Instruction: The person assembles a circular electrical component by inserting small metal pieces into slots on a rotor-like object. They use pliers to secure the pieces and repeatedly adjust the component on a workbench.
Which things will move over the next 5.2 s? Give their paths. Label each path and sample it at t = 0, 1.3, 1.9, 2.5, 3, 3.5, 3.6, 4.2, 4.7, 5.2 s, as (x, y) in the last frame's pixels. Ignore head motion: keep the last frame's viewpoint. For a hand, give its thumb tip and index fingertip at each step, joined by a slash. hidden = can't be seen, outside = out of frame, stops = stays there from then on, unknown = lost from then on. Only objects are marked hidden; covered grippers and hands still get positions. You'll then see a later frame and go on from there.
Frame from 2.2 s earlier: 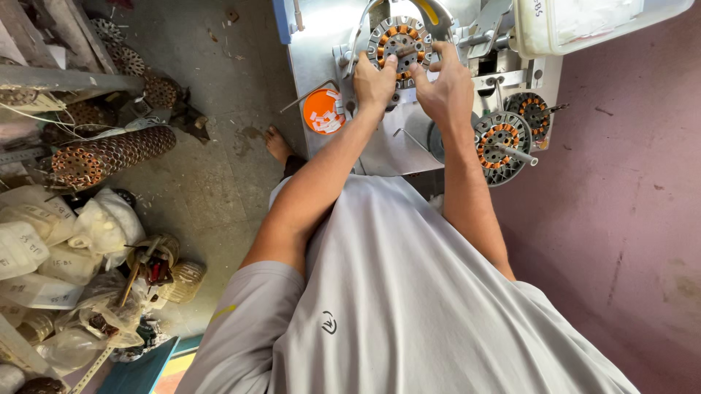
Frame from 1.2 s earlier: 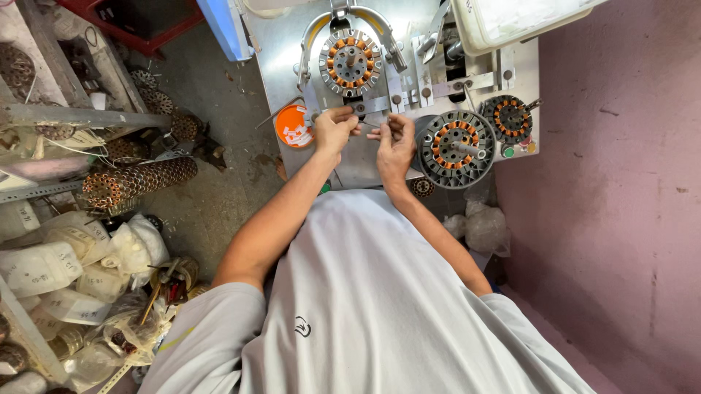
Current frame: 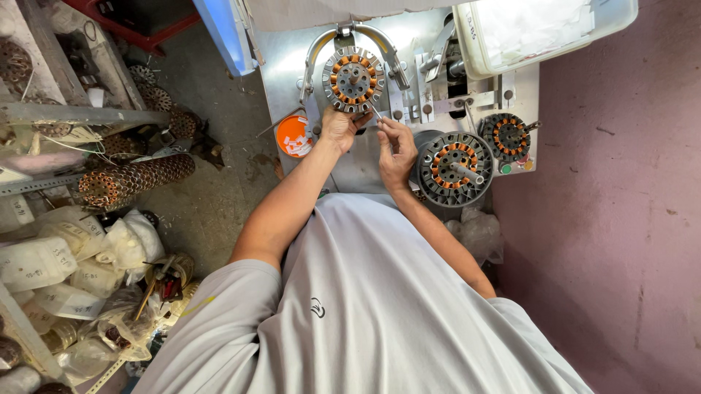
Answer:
long silver hex key: (376, 113) (382, 114) (368, 120) (369, 120) (384, 107) (374, 116) (374, 114) (368, 161) (362, 148) (362, 148)
left hand: (360, 103)/(359, 96) (366, 102)/(367, 97) (358, 97)/(357, 94) (356, 95)/(358, 94) (355, 93)/(359, 90) (356, 100)/(356, 94) (357, 99)/(356, 94) (371, 119)/(319, 84) (371, 108)/(316, 62) (373, 105)/(318, 59)
right hand: (380, 130)/(383, 125) (388, 112)/(388, 125) (379, 111)/(375, 124) (377, 114)/(374, 125) (379, 113)/(385, 122) (380, 108)/(381, 124) (380, 110)/(384, 120) (380, 176)/(388, 172) (358, 84)/(364, 71) (352, 79)/(359, 69)

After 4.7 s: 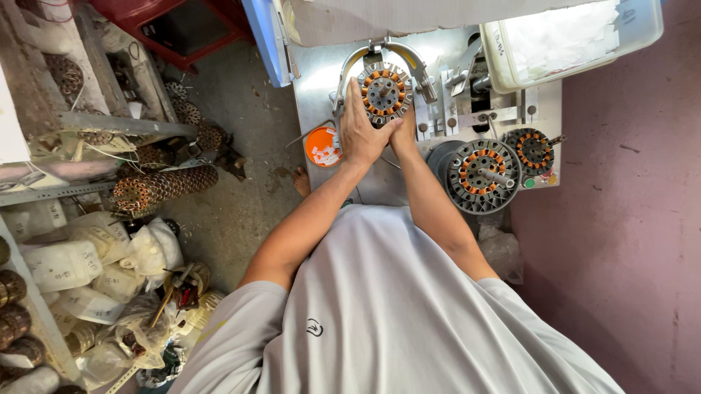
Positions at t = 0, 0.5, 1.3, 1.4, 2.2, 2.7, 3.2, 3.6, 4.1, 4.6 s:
copper-wound stator with dark shaft: (384, 93) (384, 91) (384, 94) (383, 95) (386, 95) (378, 79) (378, 79) (378, 79) (378, 79) (386, 65)
left hand: (401, 122)/(349, 79) (402, 119)/(352, 75) (402, 123)/(351, 77) (402, 122)/(351, 77) (404, 123)/(352, 80) (349, 182)/(332, 162) (345, 198)/(330, 184) (336, 190)/(323, 186) (346, 179)/(335, 163) (403, 96)/(379, 56)
right hand: (386, 99)/(392, 87) (380, 94)/(386, 85) (377, 94)/(385, 82) (377, 95)/(386, 82) (377, 95)/(386, 80) (389, 136)/(397, 112) (381, 139)/(385, 117) (378, 120)/(385, 104) (373, 93)/(381, 79) (382, 82)/(393, 72)

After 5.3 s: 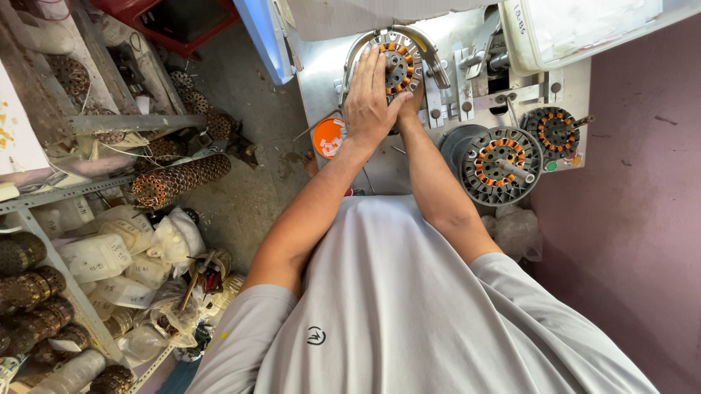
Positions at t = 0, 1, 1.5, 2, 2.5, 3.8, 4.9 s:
copper-wound stator with dark shaft: (392, 66) (392, 70) (386, 47) stops
long silver hex key: (399, 151) (399, 151) (391, 146) (382, 139) (406, 161) (405, 171) (385, 137)
left hand: (412, 95)/(381, 54) (412, 99)/(378, 54) (367, 55)/(361, 39) (385, 163)/(383, 157) (353, 200)/(348, 189) (359, 183)/(353, 179) (364, 178)/(365, 176)
right hand: (388, 66)/(397, 54) (392, 75)/(397, 67) (393, 137)/(406, 121) (388, 121)/(376, 113) (400, 168)/(392, 161) (419, 193)/(413, 192) (396, 95)/(399, 94)

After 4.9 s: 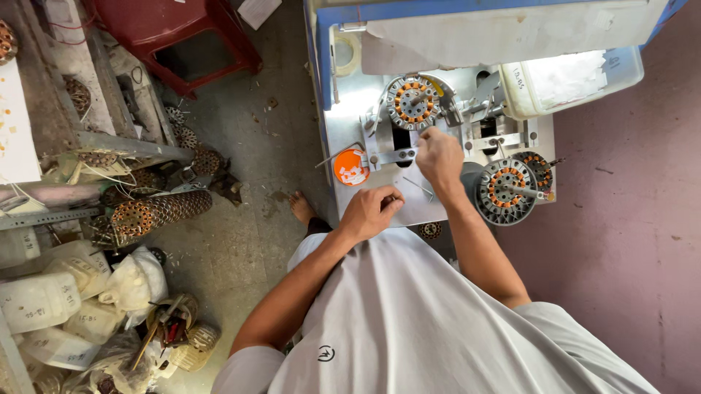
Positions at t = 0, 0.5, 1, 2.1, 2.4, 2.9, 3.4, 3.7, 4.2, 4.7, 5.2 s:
long silver hex key: (418, 186) (418, 186) (418, 186) (418, 186) (418, 186) (418, 186) (418, 186) (418, 186) (406, 185) (432, 166) (435, 156)
left hand: (400, 202)/(400, 201) (313, 184)/(312, 181) (299, 179)/(298, 170) (292, 200)/(293, 190) (291, 199)/(290, 190) (297, 200)/(297, 188) (314, 200)/(315, 188) (326, 211)/(328, 200) (388, 199)/(385, 190) (412, 139)/(414, 140) (402, 129)/(402, 127)
right hand: (421, 135)/(423, 135) (462, 99)/(460, 100) (461, 97)/(457, 100) (442, 68)/(441, 70) (438, 97)/(439, 103) (417, 91)/(419, 93) (420, 74)/(422, 87) (423, 91)/(423, 92) (406, 192)/(410, 190) (424, 164)/(427, 161) (420, 163)/(422, 157)

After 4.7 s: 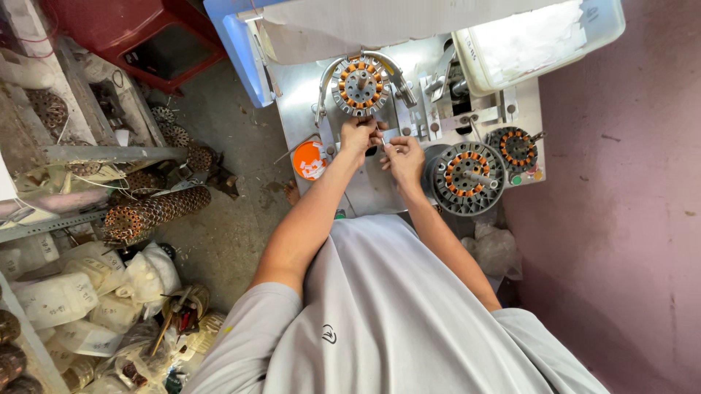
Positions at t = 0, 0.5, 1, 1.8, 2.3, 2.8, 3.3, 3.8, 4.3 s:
copper-wound stator with silver shaft: (468, 176) (468, 176) (468, 176) (468, 176) (468, 176) (468, 176) (468, 176) (468, 176) (449, 163)
gray plastic spool stand: (462, 181) (462, 181) (462, 181) (462, 181) (462, 181) (462, 181) (462, 181) (462, 181) (447, 170)
long silver hex key: (383, 142) (382, 130) (380, 124) (382, 125) (383, 127) (383, 125) (372, 169) (383, 155) (383, 155)
left hand: (376, 116)/(379, 117) (367, 107)/(366, 104) (355, 113)/(357, 107) (361, 102)/(358, 99) (361, 104)/(361, 101) (365, 107)/(366, 106) (362, 153)/(359, 156) (359, 169)/(356, 160) (466, 177)/(460, 161)
right hand: (387, 141)/(391, 138) (379, 140)/(380, 134) (382, 137)/(383, 130) (393, 118)/(393, 118) (389, 125)/(390, 125) (394, 121)/(400, 121) (391, 173)/(391, 167) (559, 348)/(496, 322) (568, 218)/(564, 214)

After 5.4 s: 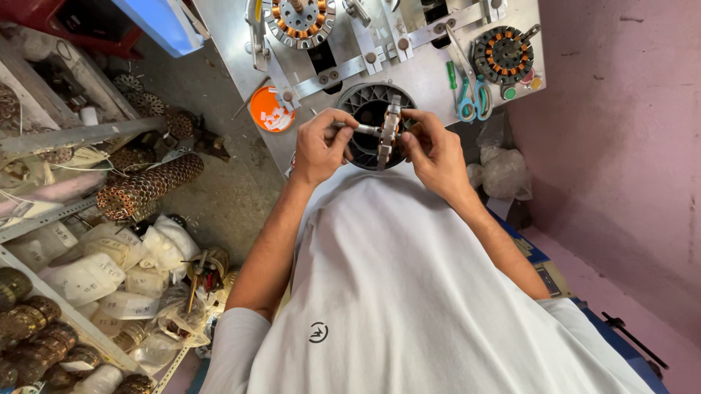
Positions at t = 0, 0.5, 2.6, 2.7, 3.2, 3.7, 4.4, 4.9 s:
copper-wound stator with silver shaft: (389, 132) (370, 130) (384, 131) (389, 128) (383, 135) (403, 114) (403, 114) (390, 121)
small white insulation strip: hidden hidden hidden hidden outside (377, 170) (399, 153) (387, 126)
left hand: (350, 129)/(352, 120) (339, 136)/(333, 118) (348, 152)/(352, 115) (349, 152)/(351, 115) (346, 123)/(336, 97) (372, 175)/(367, 163) (388, 163)/(385, 154) (382, 134)/(377, 121)
right hand: (405, 133)/(402, 121) (395, 132)/(396, 123) outside outside outside (386, 172)/(388, 160) (405, 158)/(408, 145) (396, 125)/(395, 118)

